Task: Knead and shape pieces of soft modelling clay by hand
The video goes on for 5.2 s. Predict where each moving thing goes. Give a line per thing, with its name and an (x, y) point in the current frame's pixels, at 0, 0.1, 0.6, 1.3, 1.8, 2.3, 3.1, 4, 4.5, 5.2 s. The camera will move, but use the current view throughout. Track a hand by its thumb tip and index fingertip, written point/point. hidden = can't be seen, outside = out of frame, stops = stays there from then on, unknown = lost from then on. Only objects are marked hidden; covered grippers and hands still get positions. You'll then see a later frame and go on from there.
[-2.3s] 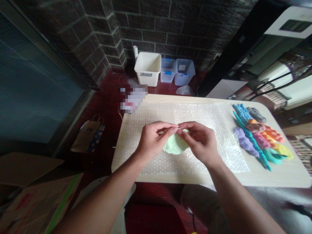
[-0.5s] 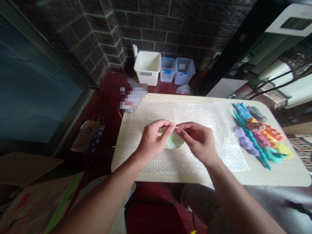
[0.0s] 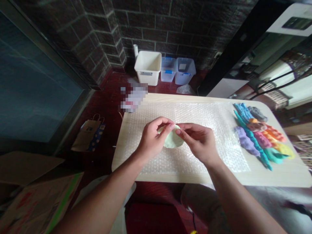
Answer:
pale green piece of modelling clay: (173, 138) (174, 140) (174, 141) (176, 142) (175, 140) (175, 140) (174, 140) (174, 132) (172, 129) (174, 118)
left hand: (175, 125)/(174, 127) (177, 126)/(176, 127) (177, 126)/(177, 125) (179, 130)/(178, 129) (177, 129)/(177, 131) (177, 129)/(176, 130) (177, 126)/(175, 128) (174, 122)/(171, 129) (171, 119)/(167, 128) (180, 131)/(175, 129)
right hand: (176, 133)/(176, 126) (178, 131)/(176, 128) (178, 131)/(178, 129) (178, 131)/(177, 130) (178, 131)/(175, 127) (177, 132)/(175, 128) (178, 128)/(175, 128) (183, 125)/(180, 126) (183, 125)/(179, 127) (180, 128)/(181, 133)

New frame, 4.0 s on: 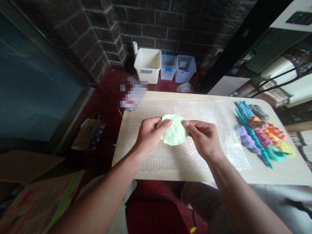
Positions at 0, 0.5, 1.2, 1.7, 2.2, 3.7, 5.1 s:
pale green piece of modelling clay: (174, 130) (172, 128) (174, 116) (178, 113) (184, 114) (171, 138) (175, 125)
left hand: (174, 120)/(171, 127) (171, 118)/(167, 126) (181, 129)/(175, 128) (181, 127)/(179, 123) (178, 120)/(177, 119) (157, 108)/(187, 124) (177, 124)/(174, 125)
right hand: (184, 123)/(180, 124) (183, 123)/(180, 125) (180, 127)/(182, 132) (181, 127)/(182, 131) (185, 124)/(185, 124) (180, 128)/(181, 112) (179, 127)/(181, 125)

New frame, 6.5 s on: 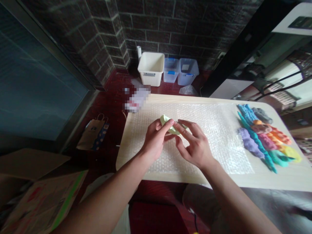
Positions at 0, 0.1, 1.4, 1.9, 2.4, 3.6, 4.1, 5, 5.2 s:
pale green piece of modelling clay: (173, 127) (174, 125) (176, 128) (178, 124) (184, 123) (185, 128) (182, 127) (181, 137) (182, 132)
left hand: (176, 121)/(171, 124) (175, 121)/(172, 123) (179, 124)/(174, 124) (181, 130)/(177, 129) (181, 132)/(177, 134) (184, 134)/(182, 124) (186, 132)/(179, 119) (186, 134)/(184, 132) (182, 129)/(180, 127)
right hand: (178, 137)/(172, 122) (183, 130)/(179, 118) (182, 128)/(180, 129) (181, 129)/(178, 125) (186, 127)/(184, 123) (187, 133)/(189, 128) (187, 131)/(188, 125) (186, 129)/(185, 127) (192, 122)/(191, 125)

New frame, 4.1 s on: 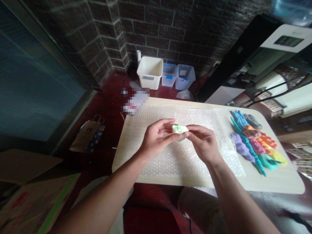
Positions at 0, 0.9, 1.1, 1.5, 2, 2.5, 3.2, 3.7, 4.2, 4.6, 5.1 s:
pale green piece of modelling clay: (179, 131) (178, 140) (179, 136) (179, 135) (176, 133) (183, 129) (182, 132) (175, 136) (181, 136) (182, 137) (178, 134)
left hand: (183, 136)/(177, 122) (183, 138)/(181, 135) (179, 132)/(177, 130) (177, 127)/(176, 132) (172, 126)/(170, 129) (177, 132)/(175, 126) (180, 135)/(181, 131) (180, 137)/(180, 130) (180, 138)/(183, 135) (181, 137)/(183, 135) (179, 136)/(181, 133)
right hand: (184, 134)/(185, 129) (183, 133)/(182, 131) (189, 126)/(188, 129) (187, 127)/(185, 130) (177, 143)/(177, 128) (186, 134)/(187, 125) (184, 137)/(184, 126) (183, 136)/(183, 134) (184, 140)/(184, 137) (183, 140)/(183, 134) (184, 138)/(184, 133)

